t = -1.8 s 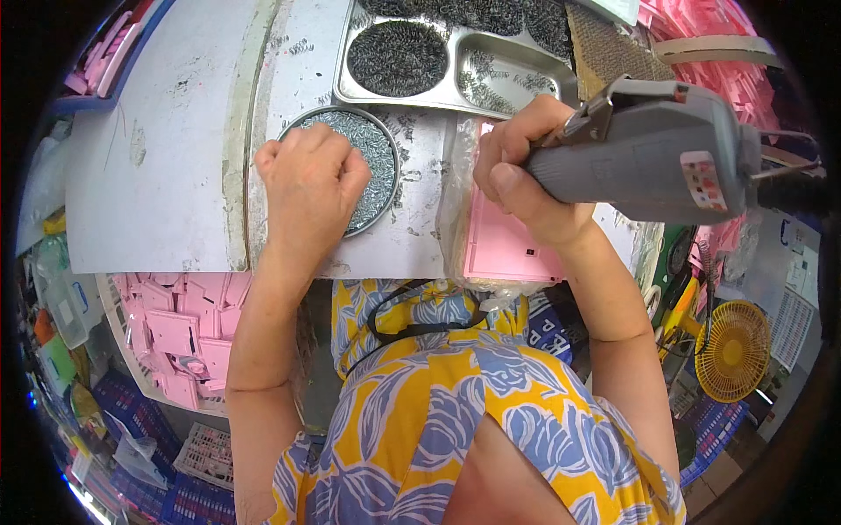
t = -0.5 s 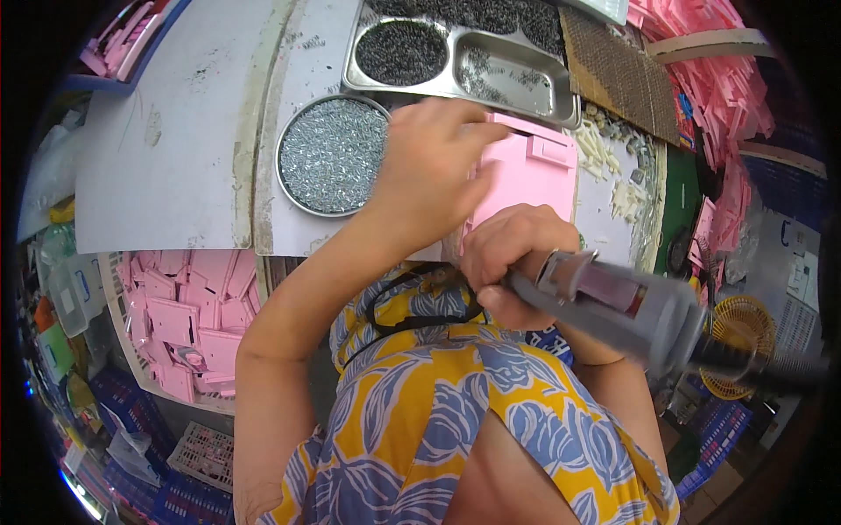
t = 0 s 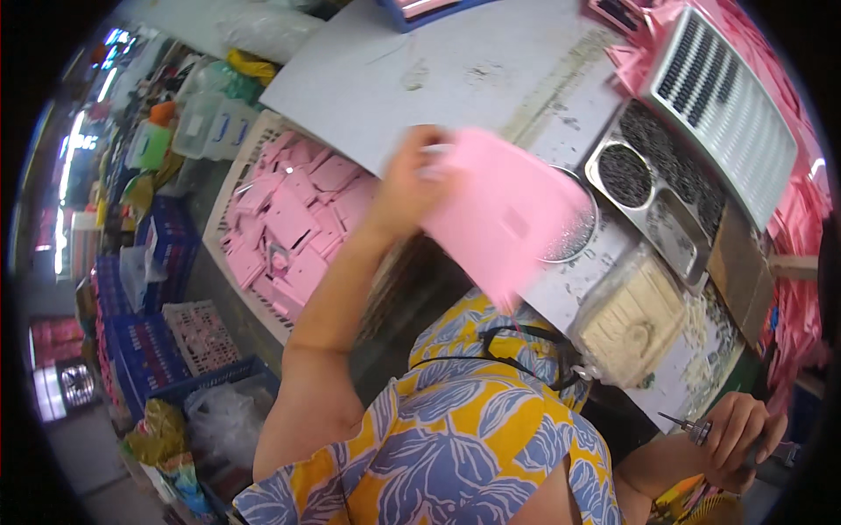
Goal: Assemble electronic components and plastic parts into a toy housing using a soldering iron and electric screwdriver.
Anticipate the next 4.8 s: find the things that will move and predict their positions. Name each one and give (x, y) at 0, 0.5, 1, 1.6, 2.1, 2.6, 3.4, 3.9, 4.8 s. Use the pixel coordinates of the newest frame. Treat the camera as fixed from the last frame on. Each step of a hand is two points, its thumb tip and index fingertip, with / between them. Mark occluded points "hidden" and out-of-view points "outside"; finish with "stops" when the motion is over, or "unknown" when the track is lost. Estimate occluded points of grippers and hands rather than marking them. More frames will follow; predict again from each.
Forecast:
grey electric screwdriver: (742, 442) (771, 393) (774, 406) (796, 319) stops
open pink toy housing with circuit board: hidden hidden hidden outside (613, 302) (619, 314) stops
left hand: (458, 176)/(451, 138) (272, 154)/(248, 165) outside outside (593, 324)/(617, 273) (605, 322)/(631, 302) (628, 349)/(642, 346) (576, 375)/(591, 373) (573, 342)/(586, 335)
right hand: (738, 483)/(756, 452) (739, 406)/(744, 376) (746, 400)/(749, 382) (760, 360)/(790, 369) (666, 325)/(667, 311) (660, 348)/(667, 342) (617, 422)/(610, 422) (592, 387)/(615, 365) (598, 358)/(609, 353)

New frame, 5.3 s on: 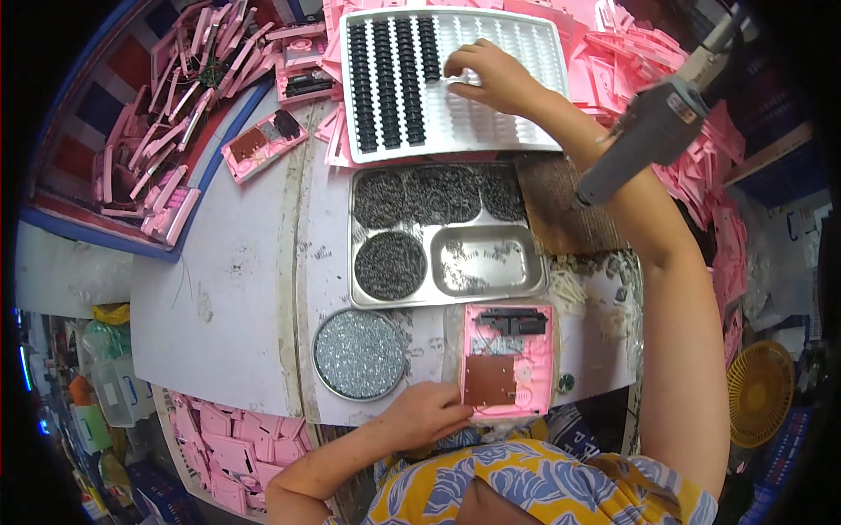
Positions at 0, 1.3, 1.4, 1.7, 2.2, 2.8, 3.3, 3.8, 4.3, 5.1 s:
white plastic latch with peg: hidden hidden hidden hidden hidden (615, 322) (609, 354) (591, 377) (555, 406) (583, 373)
small metal coil spring: hidden hidden hidden hidden hidden hidden hidden hidden (522, 400) (560, 369)
left hand: (466, 424)/(468, 414) (456, 418)/(462, 407) (456, 419)/(462, 407) (457, 420)/(460, 409) (450, 421)/(459, 410) (472, 248)/(470, 240) (475, 255)/(483, 247) (500, 342)/(514, 329) (509, 404)/(525, 398) (511, 385)/(513, 378)
right hand: (454, 89)/(456, 76) (527, 399)/(533, 391) (526, 399)/(533, 391) (523, 402)/(533, 394) (584, 322)/(584, 313) (616, 335)/(621, 329) (600, 364)/(605, 346) (588, 387)/(593, 363) (559, 414)/(560, 400) (583, 384)/(584, 364)

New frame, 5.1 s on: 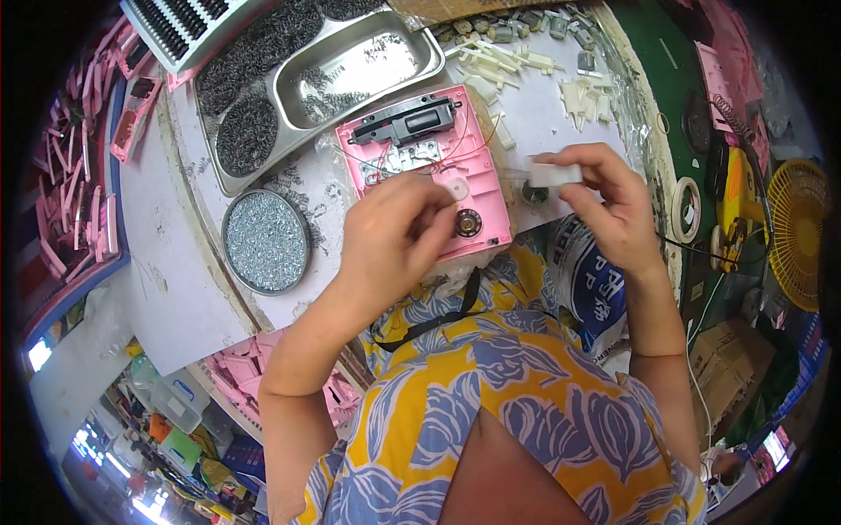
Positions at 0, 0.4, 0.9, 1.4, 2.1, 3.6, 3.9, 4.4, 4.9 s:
white plastic latch with peg: (553, 175) (480, 187) (482, 179) (519, 175) (479, 183) (524, 171) (522, 176) (470, 183) (461, 189)
small metal coil spring: (515, 175) (457, 191) (457, 189) (489, 199) (459, 198) (499, 204) (497, 209) (451, 195) (446, 193)
left hand: (447, 214)/(445, 203) (438, 235)/(441, 225) (444, 234)/(444, 223) (442, 253)/(443, 233) (443, 261)/(446, 237) (439, 268)/(447, 247) (441, 269)/(449, 250) (440, 245)/(443, 233) (443, 232)/(442, 223)
right hand: (558, 191)/(552, 162) (508, 190)/(498, 171) (509, 185)/(495, 162) (550, 200)/(537, 162) (523, 205)/(498, 174) (554, 206)/(547, 164) (553, 210)/(545, 169) (509, 198)/(487, 171) (484, 196)/(487, 188)

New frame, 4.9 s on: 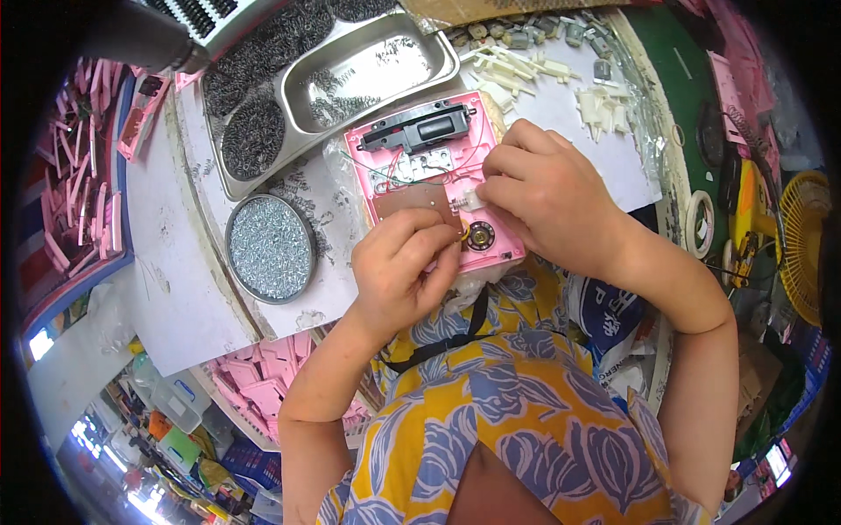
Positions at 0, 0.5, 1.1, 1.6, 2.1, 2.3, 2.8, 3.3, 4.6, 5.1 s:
small grey motor-like part: hidden hidden hidden hidden (674, 114) (618, 151) (540, 178) (590, 130) (565, 195) (555, 202)
left hand: (453, 244)/(452, 235) (432, 243)/(431, 236) (319, 229)/(309, 205) unknown
right hand: (496, 208)/(499, 199) (630, 41)/(626, 33) (581, 33)/(590, 35) (674, 75)/(673, 65) (644, 98)/(644, 83) (650, 171)/(648, 154) (558, 195)/(536, 162) (611, 149)/(574, 101) (578, 213)/(565, 181) (574, 218)/(557, 183)

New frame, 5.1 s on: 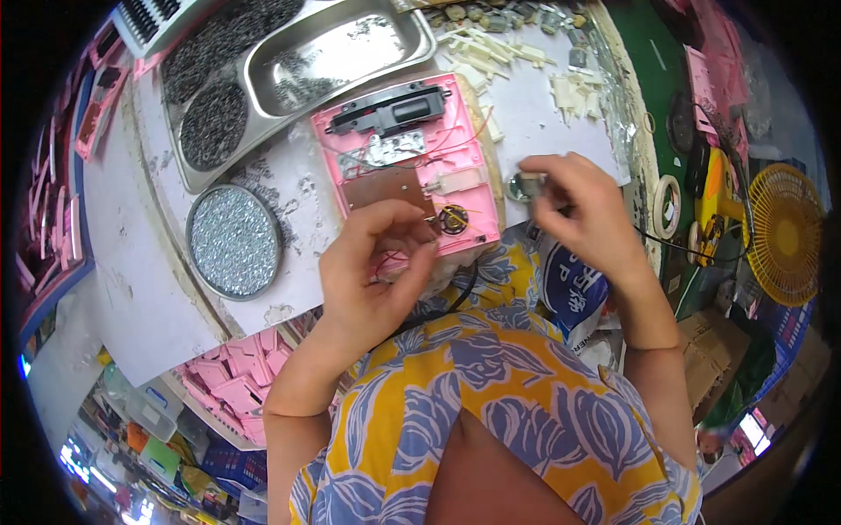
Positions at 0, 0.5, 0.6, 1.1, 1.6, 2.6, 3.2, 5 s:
small grey motor-like part: (528, 185) (474, 228) (472, 226) (481, 245) (468, 253) (479, 162) (479, 139) (451, 138)
left hand: (427, 247)/(411, 208) (451, 257)/(431, 210) (449, 261)/(429, 215) (451, 264)/(446, 250) (439, 268)/(432, 252) (372, 187)/(366, 179) (388, 192)/(380, 186) (415, 190)/(406, 166)
right hand: (546, 202)/(531, 167) (484, 256)/(463, 194) (483, 253)/(465, 193) (480, 259)/(471, 200) (475, 273)/(468, 258) (497, 173)/(484, 145) (482, 157)/(480, 128) (463, 151)/(462, 138)

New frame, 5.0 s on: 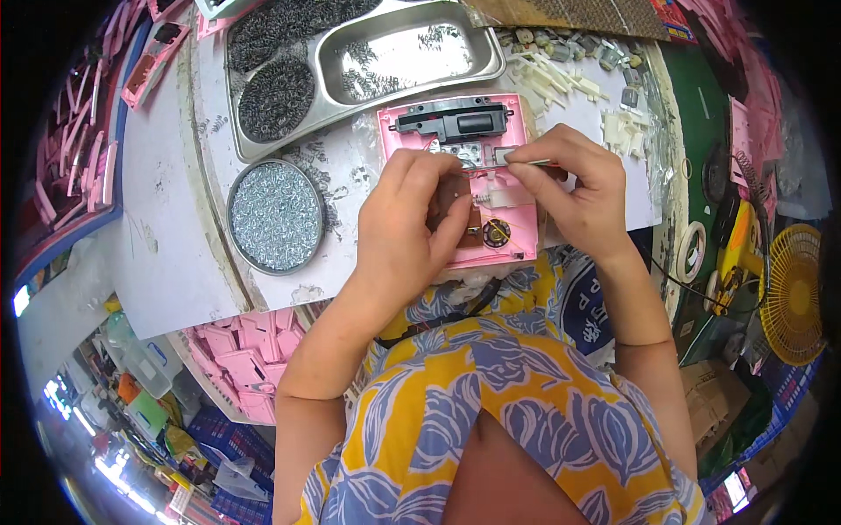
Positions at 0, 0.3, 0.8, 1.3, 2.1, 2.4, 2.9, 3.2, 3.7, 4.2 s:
black soldering iron: (757, 203) (757, 203) (757, 203) (757, 203) (760, 224) (736, 268) (609, 225) (606, 222) (598, 230) (613, 222)
left hand: (463, 199)/(459, 176) (456, 174)/(452, 167) (445, 171)/(440, 163) (477, 213)/(486, 171) (484, 182)/(486, 171) (491, 171)/(492, 161) stops
right hand: (514, 170)/(515, 158) (519, 165)/(521, 156) (538, 159)/(535, 152) (512, 216)/(516, 202) (758, 230)/(757, 227) (744, 286)/(742, 277) (586, 239)/(610, 222) (580, 239)/(604, 221) (570, 240)/(596, 228) (590, 236)/(620, 224)

